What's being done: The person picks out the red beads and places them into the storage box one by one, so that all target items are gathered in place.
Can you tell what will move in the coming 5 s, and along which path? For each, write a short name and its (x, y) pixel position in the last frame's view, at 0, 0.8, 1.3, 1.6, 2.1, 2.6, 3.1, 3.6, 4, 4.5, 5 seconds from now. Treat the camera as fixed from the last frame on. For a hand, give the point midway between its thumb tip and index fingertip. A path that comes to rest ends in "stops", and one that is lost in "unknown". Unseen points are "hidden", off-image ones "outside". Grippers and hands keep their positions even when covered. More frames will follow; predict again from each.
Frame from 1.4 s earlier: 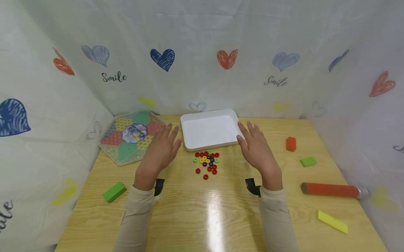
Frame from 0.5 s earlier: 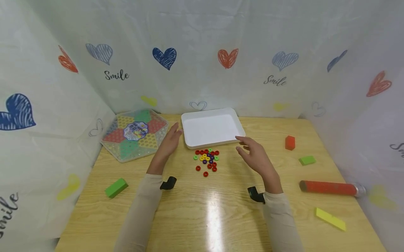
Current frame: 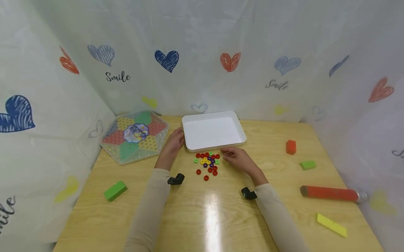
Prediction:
red bead: (217, 156) (215, 156) (211, 145) (201, 124) (190, 122) (187, 125) stops
right hand: (220, 155) (214, 158) (209, 146) (199, 127) (188, 124) (185, 128) (187, 127) (195, 129) (209, 150) (210, 158) (210, 162)

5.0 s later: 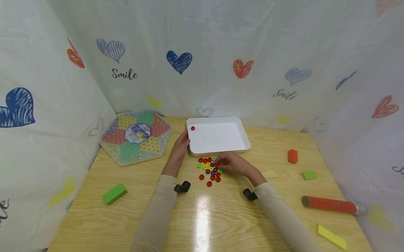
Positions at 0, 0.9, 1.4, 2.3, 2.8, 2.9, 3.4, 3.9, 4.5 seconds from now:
red bead: (217, 165) (216, 166) (219, 144) (207, 121) (200, 126) stops
right hand: (215, 167) (213, 168) (217, 147) (205, 124) (199, 129) (199, 129) (198, 130) (203, 127) (213, 141)

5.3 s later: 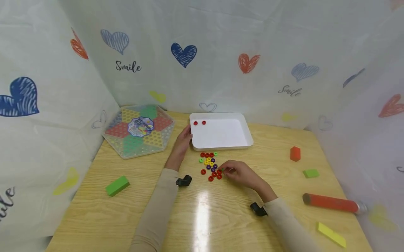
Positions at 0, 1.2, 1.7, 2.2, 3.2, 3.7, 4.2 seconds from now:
red bead: (219, 172) (222, 174) (236, 149) (233, 129) (216, 121) stops
right hand: (220, 173) (220, 177) (234, 151) (231, 132) (215, 124) stops

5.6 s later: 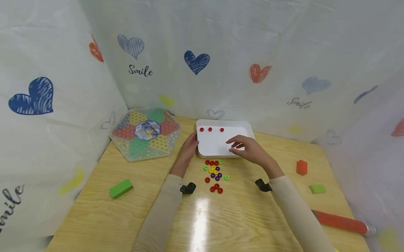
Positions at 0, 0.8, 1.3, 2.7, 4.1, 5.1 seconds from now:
red bead: (220, 190) (220, 190) (221, 189) (230, 161) (208, 130) (205, 133)
right hand: (227, 148) (217, 187) (216, 190) (226, 164) (206, 132) (203, 137)

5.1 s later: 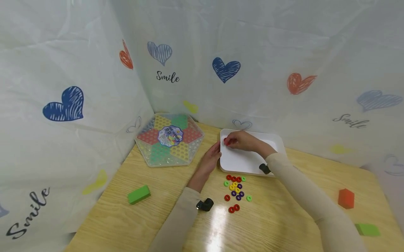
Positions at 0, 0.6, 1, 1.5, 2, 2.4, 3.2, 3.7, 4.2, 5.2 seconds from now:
red bead: (227, 198) (227, 198) (227, 198) (227, 198) (227, 198) (229, 199) (237, 181) (254, 155) (252, 145) (243, 139)
right hand: (226, 147) (228, 146) (234, 153) (231, 188) (225, 202) (226, 203) (236, 186) (249, 159) (249, 147) (240, 142)

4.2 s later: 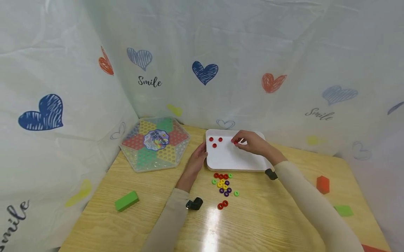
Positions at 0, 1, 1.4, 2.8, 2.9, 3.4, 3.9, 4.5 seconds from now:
red bead: (235, 142) (227, 138) stops
red bead: (225, 203) (225, 203) (225, 203) (225, 203) (225, 203) (225, 203) (226, 201) (229, 185)
right hand: (233, 145) (224, 141) (225, 142) (225, 165) (223, 174) (223, 199) (223, 205) (227, 188)

